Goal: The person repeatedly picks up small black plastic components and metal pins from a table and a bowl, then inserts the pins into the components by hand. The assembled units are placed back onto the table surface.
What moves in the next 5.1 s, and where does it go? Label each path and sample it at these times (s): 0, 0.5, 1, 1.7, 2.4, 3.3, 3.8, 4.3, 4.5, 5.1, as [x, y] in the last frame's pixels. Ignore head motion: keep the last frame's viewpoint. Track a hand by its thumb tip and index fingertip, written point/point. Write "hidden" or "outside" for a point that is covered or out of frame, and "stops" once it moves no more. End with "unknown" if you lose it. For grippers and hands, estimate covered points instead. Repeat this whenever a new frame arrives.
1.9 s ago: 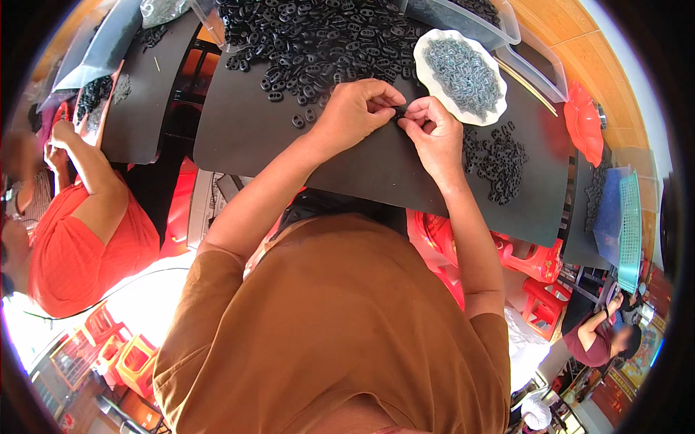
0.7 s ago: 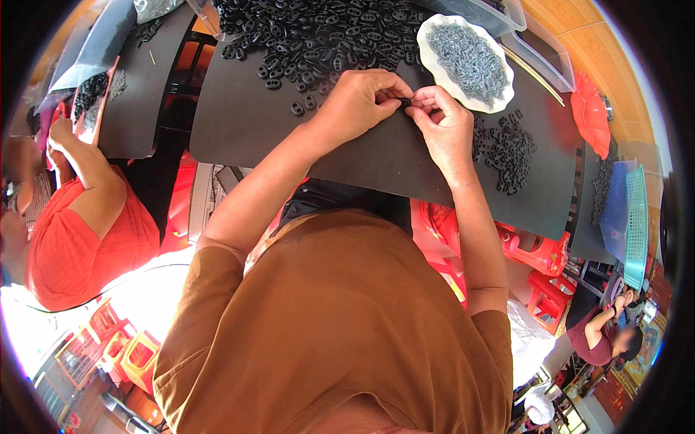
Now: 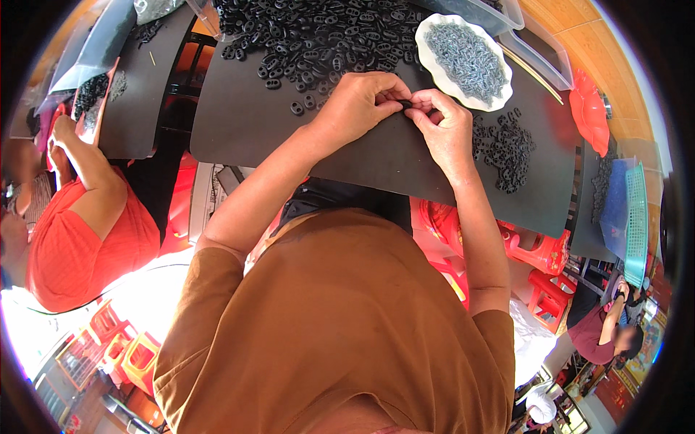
right hand: [409, 111]/[412, 98] [412, 110]/[415, 100] [412, 111]/[415, 104] [412, 112]/[415, 103] [412, 112]/[416, 106] [413, 115]/[418, 111] [415, 115]/[418, 111] [414, 116]/[419, 114] [414, 114]/[417, 109] [411, 109]/[413, 91]

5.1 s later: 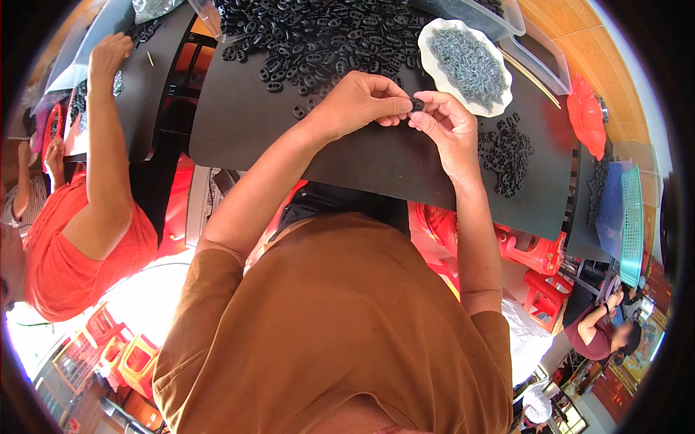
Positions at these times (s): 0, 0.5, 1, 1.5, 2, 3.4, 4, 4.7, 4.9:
left hand: [409, 104]/[407, 109] [408, 104]/[406, 113] [412, 107]/[414, 107] [408, 124]/[411, 117] [407, 127]/[412, 120] [423, 132]/[425, 123] [348, 100]/[351, 90] [389, 112]/[392, 104] [389, 110]/[390, 103]
right hand: [413, 115]/[415, 97] [413, 115]/[414, 101] [462, 47]/[460, 35] [462, 68]/[462, 61] [460, 70]/[462, 68] [435, 125]/[437, 123] [426, 113]/[427, 112] [427, 95]/[426, 88] [425, 88]/[423, 82]

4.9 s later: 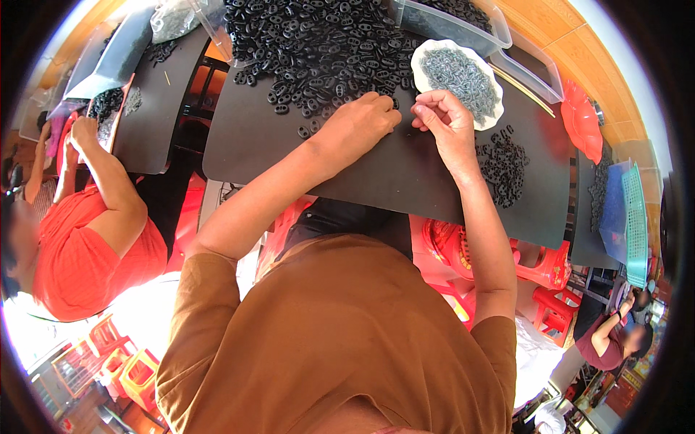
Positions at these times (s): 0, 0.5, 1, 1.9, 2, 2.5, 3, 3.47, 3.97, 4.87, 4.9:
left hand: [387, 129]/[388, 123] [387, 117]/[394, 106] [392, 119]/[395, 109] [394, 123]/[397, 115] [393, 121]/[394, 113] [392, 109]/[395, 106] [394, 115]/[395, 112] [396, 118]/[394, 117] [396, 124]/[393, 123] stops
right hand: [418, 107]/[417, 101] [411, 117]/[410, 106] [401, 121]/[402, 115] [403, 121]/[401, 114] [403, 121]/[401, 116] [410, 112]/[411, 108] [406, 115]/[408, 112] [407, 116]/[408, 113] [406, 116]/[404, 111] [407, 117]/[410, 119] [407, 117]/[410, 119]

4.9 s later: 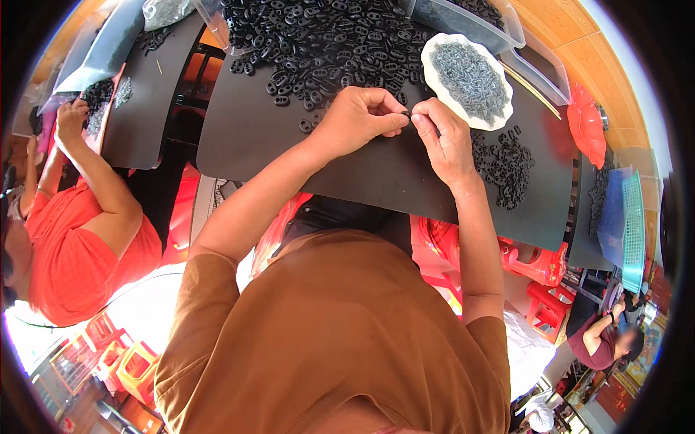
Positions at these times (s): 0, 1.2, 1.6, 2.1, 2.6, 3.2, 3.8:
small black plastic insert: [407, 114] [397, 124] [399, 125] [394, 125] [393, 125] hidden hidden
black oval plastic component: hidden hidden hidden [393, 114] [396, 114] [396, 123] [399, 132]
left hand: [406, 119]/[402, 118] [328, 128]/[326, 113] [335, 119]/[339, 107] [385, 119]/[387, 108] [385, 117]/[391, 107] [388, 125]/[392, 116] [390, 135]/[392, 127]
right hand: [416, 114]/[419, 116] [398, 130]/[399, 123] [402, 127]/[400, 121] [397, 131]/[402, 125] [396, 129]/[404, 122] [394, 131]/[403, 118] [400, 141]/[405, 128]

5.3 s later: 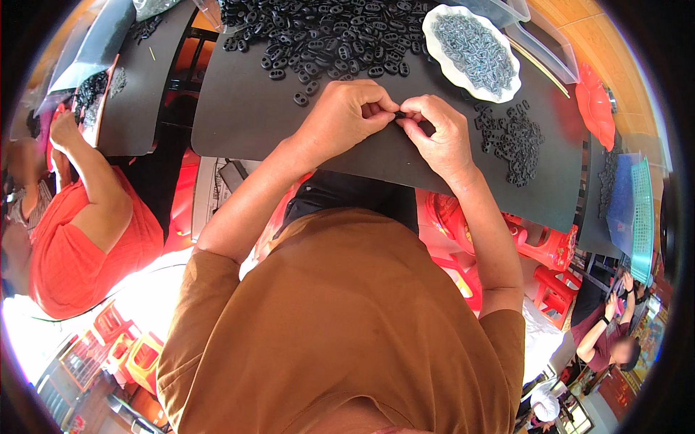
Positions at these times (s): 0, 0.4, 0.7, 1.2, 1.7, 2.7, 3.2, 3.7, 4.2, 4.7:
black oval plastic component: [400, 114] [398, 120] [397, 123] [396, 127] [396, 132] hidden hidden hidden hidden hidden
left hand: [389, 114]/[392, 109] [389, 121]/[393, 115] [388, 123]/[392, 117] [386, 126]/[390, 122] [385, 131]/[389, 130] [386, 125]/[395, 117] [387, 63]/[389, 56] [393, 62]/[398, 60] [402, 57]/[406, 50] [429, 61]/[433, 59]
right hand: [404, 119]/[407, 110] [406, 125]/[407, 118] [404, 127]/[408, 122] [403, 132]/[407, 130] [403, 136]/[408, 136] outside [456, 62]/[452, 56] [463, 56]/[464, 56] [460, 55]/[463, 50] [464, 47]/[468, 44]

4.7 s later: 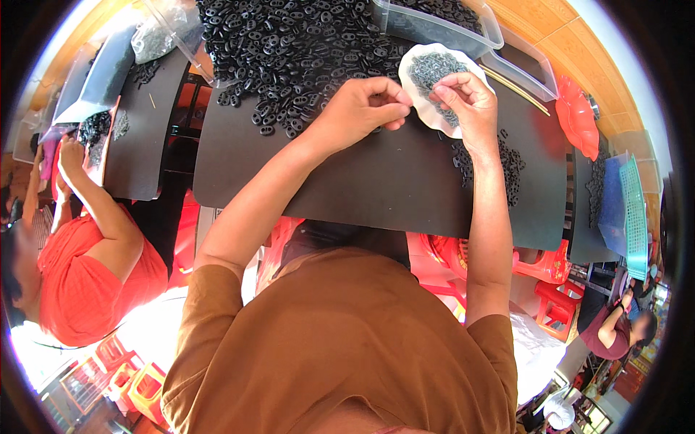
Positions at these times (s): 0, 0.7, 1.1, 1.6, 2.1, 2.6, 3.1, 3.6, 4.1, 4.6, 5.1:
small metal pin: [433, 91] [432, 90] [434, 88] [435, 84] [435, 86] [426, 93] [428, 91] [430, 90] [415, 96] hidden hidden
left hand: [404, 108]/[408, 105] [428, 93]/[427, 96] [428, 100]/[425, 101] [432, 89]/[428, 80] [431, 89]/[426, 87] [427, 97]/[423, 97] [421, 94]/[419, 91] [404, 92]/[410, 81] [404, 96]/[403, 92] [403, 102]/[401, 91] [400, 92]/[406, 98]
right hand: [438, 88]/[441, 84] [437, 90]/[444, 85] [454, 82]/[459, 78] [440, 84]/[446, 79] [438, 84]/[445, 82] [428, 97]/[427, 85] [455, 80]/[456, 76] [434, 89]/[435, 81] [416, 95]/[416, 92] stops

